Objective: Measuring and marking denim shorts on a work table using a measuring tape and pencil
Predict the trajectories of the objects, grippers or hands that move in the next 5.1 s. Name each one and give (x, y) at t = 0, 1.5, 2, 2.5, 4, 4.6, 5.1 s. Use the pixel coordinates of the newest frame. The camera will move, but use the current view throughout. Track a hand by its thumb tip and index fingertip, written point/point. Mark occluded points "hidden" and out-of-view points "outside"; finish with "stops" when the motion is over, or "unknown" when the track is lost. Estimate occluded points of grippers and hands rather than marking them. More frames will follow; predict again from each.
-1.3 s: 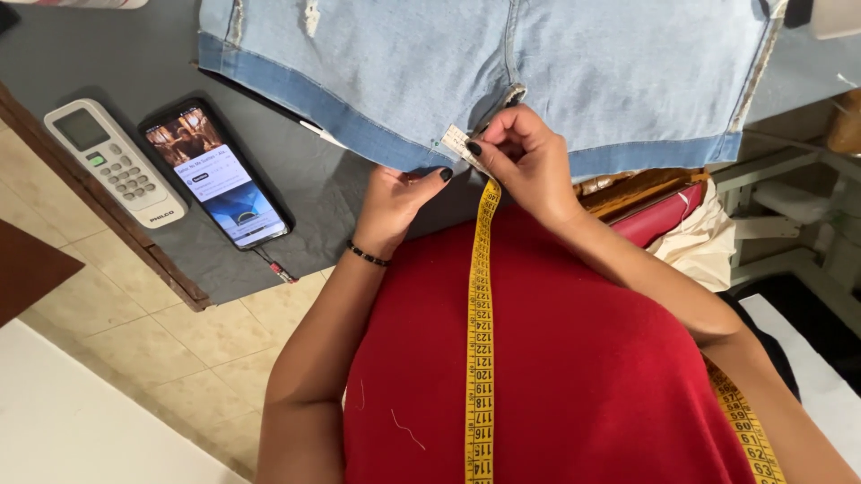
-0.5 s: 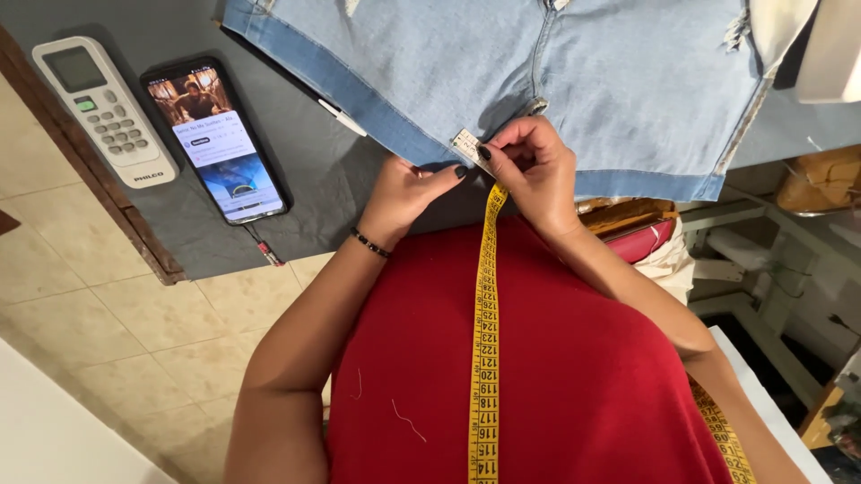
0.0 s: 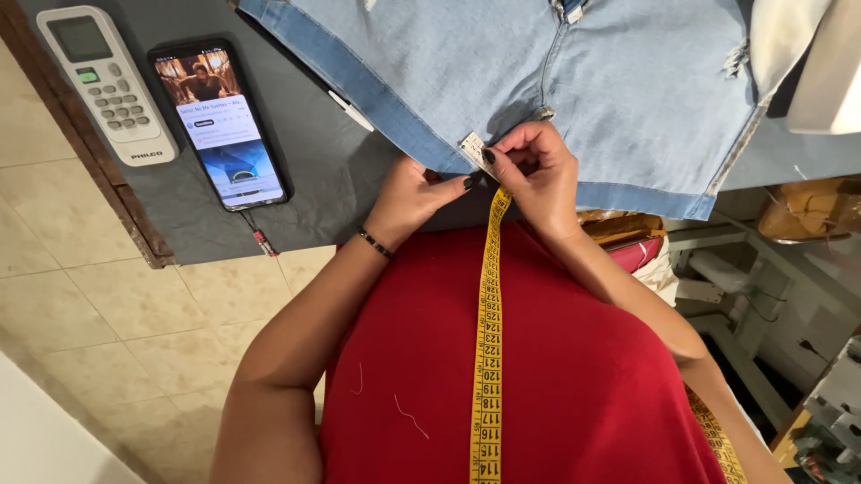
light blue denim shorts: (538, 81) outside outside (545, 15) (526, 69) (514, 85) (508, 89)
yellow measuring tape: (488, 336) (388, 326) stops
silver pencil: hidden hidden hidden hidden (527, 169) (507, 192) (499, 191)
left hand: (480, 177)/(473, 148) (439, 134)/(418, 171) (429, 160)/(424, 164) (424, 183)/(413, 175) (419, 160)/(405, 137) (435, 188)/(440, 161) (439, 198)/(447, 163)
right hand: (487, 152)/(504, 146) (525, 58)/outside unknown

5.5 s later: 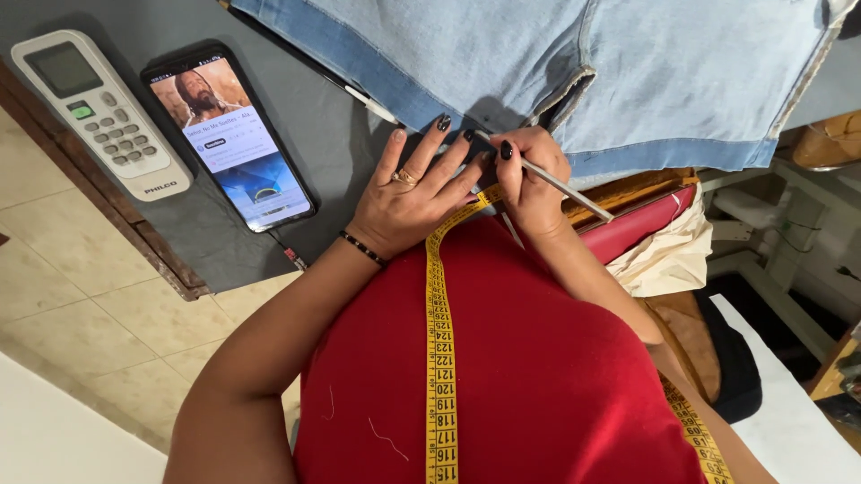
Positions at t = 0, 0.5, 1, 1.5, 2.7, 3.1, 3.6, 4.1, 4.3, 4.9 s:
light blue denim shorts: (552, 60) (552, 59) (553, 52) (553, 45) (561, 31) (558, 34) (557, 40) (552, 44) (555, 43) (560, 33)
silver pencil: (543, 175) (542, 175) (566, 171) (567, 145) (547, 175) (576, 152) (568, 156) (563, 158) (562, 156) (621, 148)
left hand: (480, 192)/(485, 154) (477, 191)/(484, 154) (478, 192)/(484, 154) (492, 175)/(487, 113) (488, 192)/(505, 124) (475, 203)/(506, 131) (474, 204)/(500, 138) (472, 204)/(499, 137) (472, 203)/(497, 140) (500, 203)/(521, 122)
right hand: (508, 141)/(495, 139) (507, 143)/(496, 142) (525, 140)/(514, 139) (550, 131)/(526, 112) (524, 175)/(515, 157) (540, 131)/(529, 117) (521, 130)/(516, 125) (515, 129)/(510, 124) (516, 132)/(510, 127) (592, 112)/(569, 111)

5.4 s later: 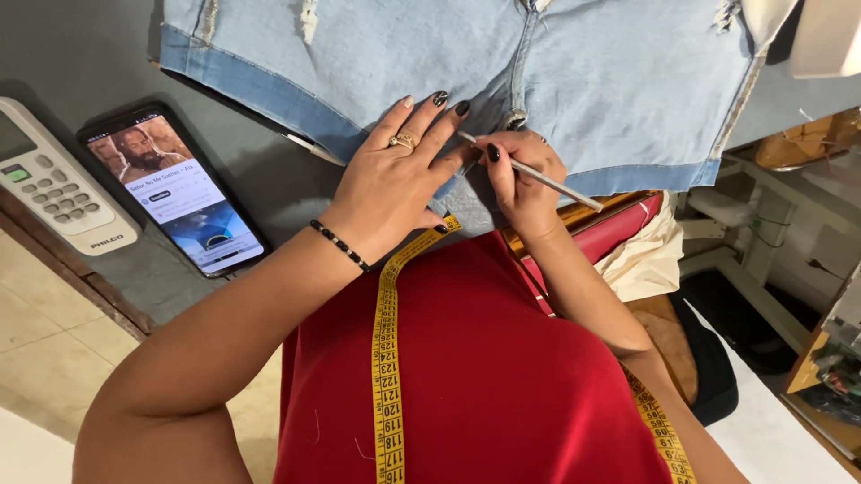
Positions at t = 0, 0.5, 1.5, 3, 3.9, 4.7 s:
light blue denim shorts: (498, 67) (497, 67) (502, 59) (549, 57) (565, 39) (539, 54)
silver pencil: (529, 171) (527, 174) (544, 157) hidden (483, 80) (578, 135)
left hand: (438, 223)/(458, 153) (439, 223)/(461, 151) (453, 218)/(482, 132) (410, 159)/(412, 190) (544, 193)/(509, 145) (514, 217)/(497, 143)
right hand: (490, 144)/(477, 141) (488, 146)/(476, 142) (517, 137)/(500, 126) (680, 166)/(667, 158) (462, 108)/(473, 101) (523, 133)/(516, 134)

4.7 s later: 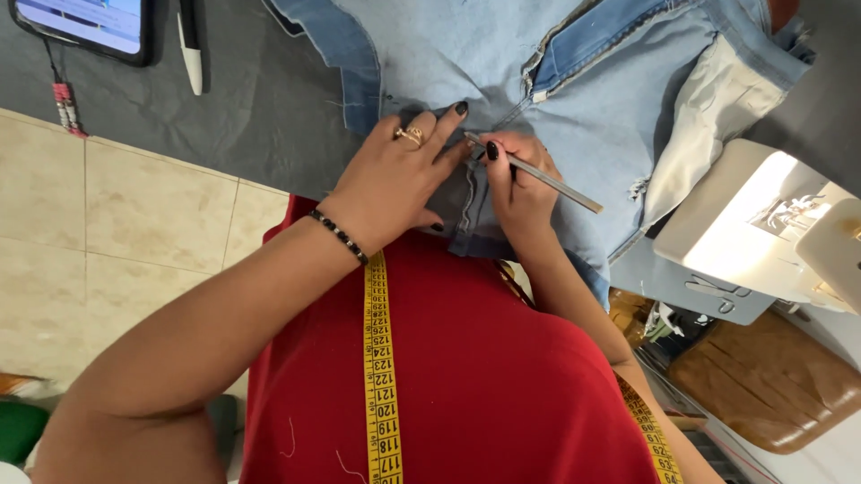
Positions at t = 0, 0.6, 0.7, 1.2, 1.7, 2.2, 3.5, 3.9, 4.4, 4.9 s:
light blue denim shorts: (538, 94) (535, 93) (533, 96) (537, 99) (534, 100) (533, 95) (557, 108) (547, 104) stops
silver pencil: (534, 172) (523, 175) (522, 172) (554, 181) (528, 172) (585, 171) (517, 215) (568, 179) (553, 186) (549, 194)
left hand: (430, 223)/(463, 142) (425, 223)/(464, 141) (423, 220)/(466, 139) (447, 212)/(464, 154) (448, 210)/(464, 149) (452, 206)/(462, 155) (473, 155)/(455, 127) (476, 148)/(445, 117) (472, 148)/(451, 120) (471, 149)/(453, 120)
right hand: (495, 140)/(486, 140) (488, 140)/(484, 136) (484, 137)/(481, 133) (522, 151)/(508, 149) (486, 139)/(488, 139) (547, 149)/(532, 145) (499, 193)/(495, 192) (512, 156)/(508, 147) (507, 154)/(496, 148) (502, 157)/(496, 151)

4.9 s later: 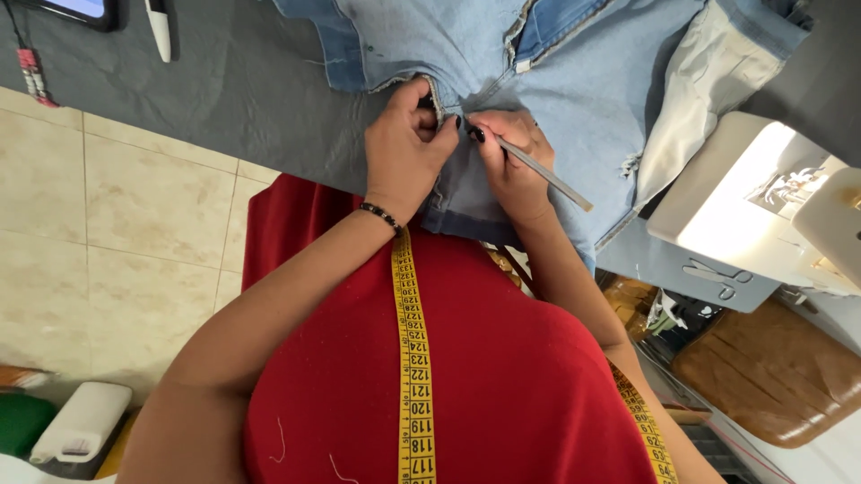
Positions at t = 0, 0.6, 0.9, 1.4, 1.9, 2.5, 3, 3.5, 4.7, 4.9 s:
light blue denim shorts: (525, 74) (526, 77) (527, 78) (527, 79) (528, 75) (530, 81) (530, 83) (532, 85) (533, 96) (532, 98)
silver pencil: (531, 164) (551, 165) (555, 170) (535, 168) (554, 158) (538, 180) (533, 189) (536, 194) (530, 214) (527, 209)
left hand: (452, 120)/(433, 91) (454, 143)/(430, 100) (447, 140)/(469, 122) (437, 136)/(464, 108) (441, 137)/(465, 109) (440, 182)/(459, 174) (432, 197)/(452, 187) (437, 205)/(453, 192) (436, 211)/(450, 206) (436, 208)/(449, 205)
right hand: (482, 126)/(477, 121) (502, 138)/(496, 130) (498, 139)/(485, 139) (485, 138)/(482, 133) (505, 140)/(490, 138) (491, 150)/(479, 151) (485, 149)/(483, 150) (490, 168)/(478, 169) (482, 179)/(475, 177) (477, 178)/(475, 178)

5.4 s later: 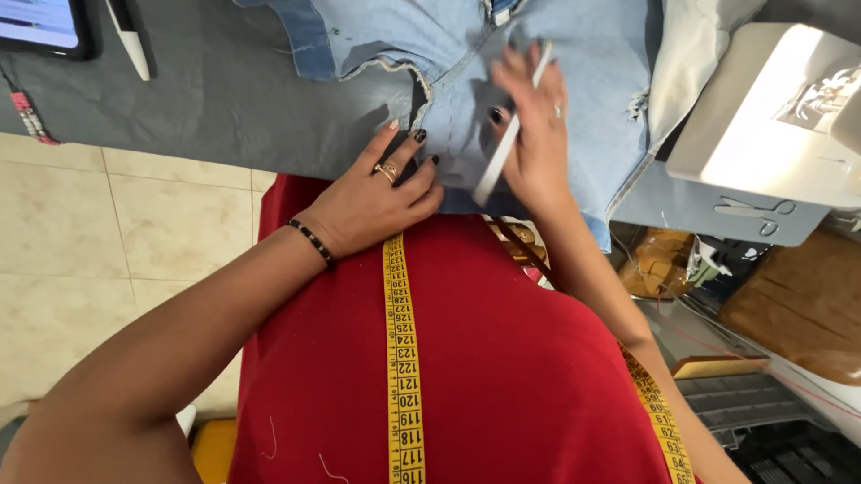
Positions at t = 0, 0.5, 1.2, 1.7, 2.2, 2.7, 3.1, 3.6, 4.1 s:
light blue denim shorts: (504, 54) (556, 18) (537, 2) (536, 6) (540, 14) (544, 26) (541, 32) (544, 27) (549, 16)
silver pencil: (513, 126) (490, 33) (526, 98) (520, 103) (526, 119) (532, 125) (520, 142) (519, 155) (517, 154)
left hand: (420, 187)/(437, 184) (419, 105)/(435, 107) (417, 110)/(436, 101) (417, 108)/(433, 105) (420, 116)/(424, 124) (419, 116)/(425, 126) (417, 118)/(427, 125) (417, 117)/(425, 126) (429, 122)/(433, 122)
right hand: (495, 114)/(495, 73) (454, 44)/outside (473, 76)/(463, 73) (468, 77)/(461, 83) (475, 97)/(463, 102) (474, 104)/(463, 110) (462, 119)/(455, 123) (464, 133)/(455, 136) (459, 132)/(455, 134)

